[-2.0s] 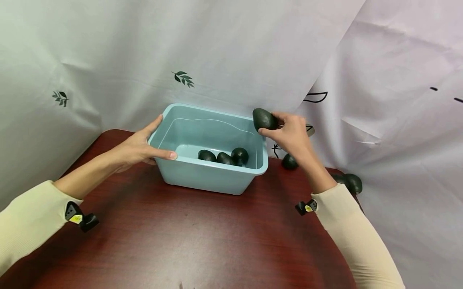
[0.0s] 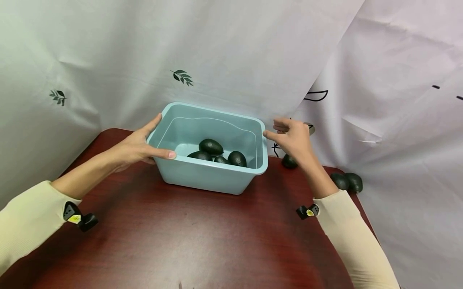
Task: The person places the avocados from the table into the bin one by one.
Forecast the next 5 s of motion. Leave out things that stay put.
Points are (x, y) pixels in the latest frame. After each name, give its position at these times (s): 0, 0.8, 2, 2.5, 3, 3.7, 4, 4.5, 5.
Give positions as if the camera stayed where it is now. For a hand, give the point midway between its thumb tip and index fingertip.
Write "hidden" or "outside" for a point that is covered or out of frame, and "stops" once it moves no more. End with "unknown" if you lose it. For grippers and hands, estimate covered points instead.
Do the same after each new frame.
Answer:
dark green avocado: (339, 182) (339, 182) (339, 182) (339, 182) (339, 182) (337, 183) (337, 182) (332, 181) (327, 177)
right hand: (266, 125) (285, 135) (324, 156) (335, 165) (343, 175) (345, 178) (345, 181) (338, 181) (333, 177)

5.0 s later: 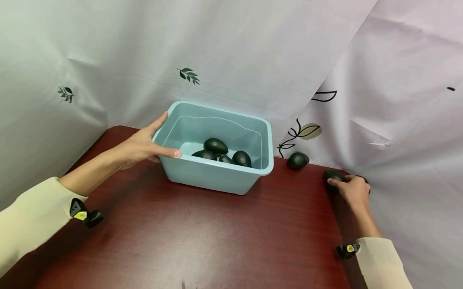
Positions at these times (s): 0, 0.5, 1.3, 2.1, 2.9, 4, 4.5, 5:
dark green avocado: (333, 179) (333, 178) (333, 177) (328, 159) (319, 148) (306, 128) (295, 123) (286, 122)
right hand: (339, 179) (338, 178) (336, 178) (328, 161) (321, 149) (307, 130) (295, 125) (285, 123)

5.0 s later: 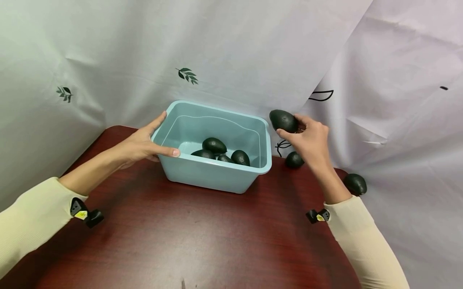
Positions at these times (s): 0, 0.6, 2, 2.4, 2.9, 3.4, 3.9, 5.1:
dark green avocado: (284, 121) (276, 121) (243, 143) (246, 146) stops
right hand: (283, 122) (275, 122) (259, 123) (262, 125) (268, 128) (279, 130) (290, 138) (306, 150)

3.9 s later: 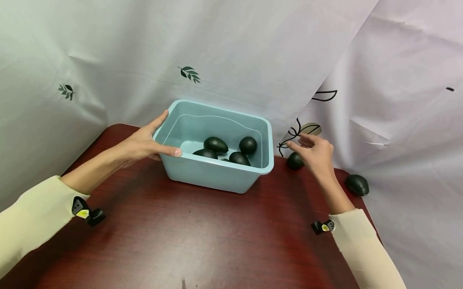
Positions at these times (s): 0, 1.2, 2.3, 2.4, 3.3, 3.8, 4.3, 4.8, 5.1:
dark green avocado: (296, 161) (296, 161) (299, 161) (299, 161) (302, 163) (303, 164) (306, 160) (305, 152) (304, 147)
right hand: (293, 138) (308, 151) (298, 163) (298, 164) (305, 163) (306, 163) (308, 161) (307, 154) (306, 148)

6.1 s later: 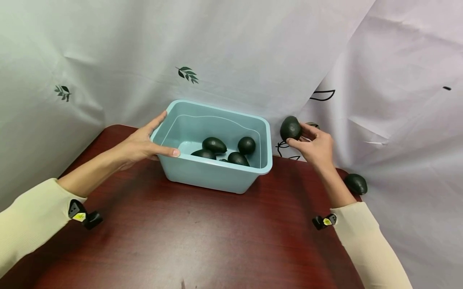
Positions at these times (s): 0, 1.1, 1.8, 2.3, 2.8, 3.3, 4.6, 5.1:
dark green avocado: (291, 129) (265, 120) (254, 115) (228, 142) (218, 157) stops
right hand: (292, 131) (267, 121) (255, 116) (249, 116) (256, 121) (264, 125) (313, 148) (342, 161)

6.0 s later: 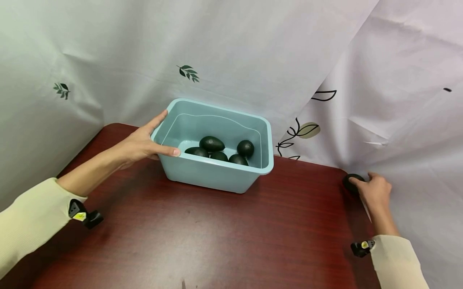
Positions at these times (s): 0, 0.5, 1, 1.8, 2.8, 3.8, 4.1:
dark green avocado: (354, 184) (353, 183) (352, 179) (351, 179) (350, 175) (337, 153) (331, 148)
right hand: (362, 177) (358, 184) (350, 184) (355, 181) (354, 177) (340, 153) (335, 147)

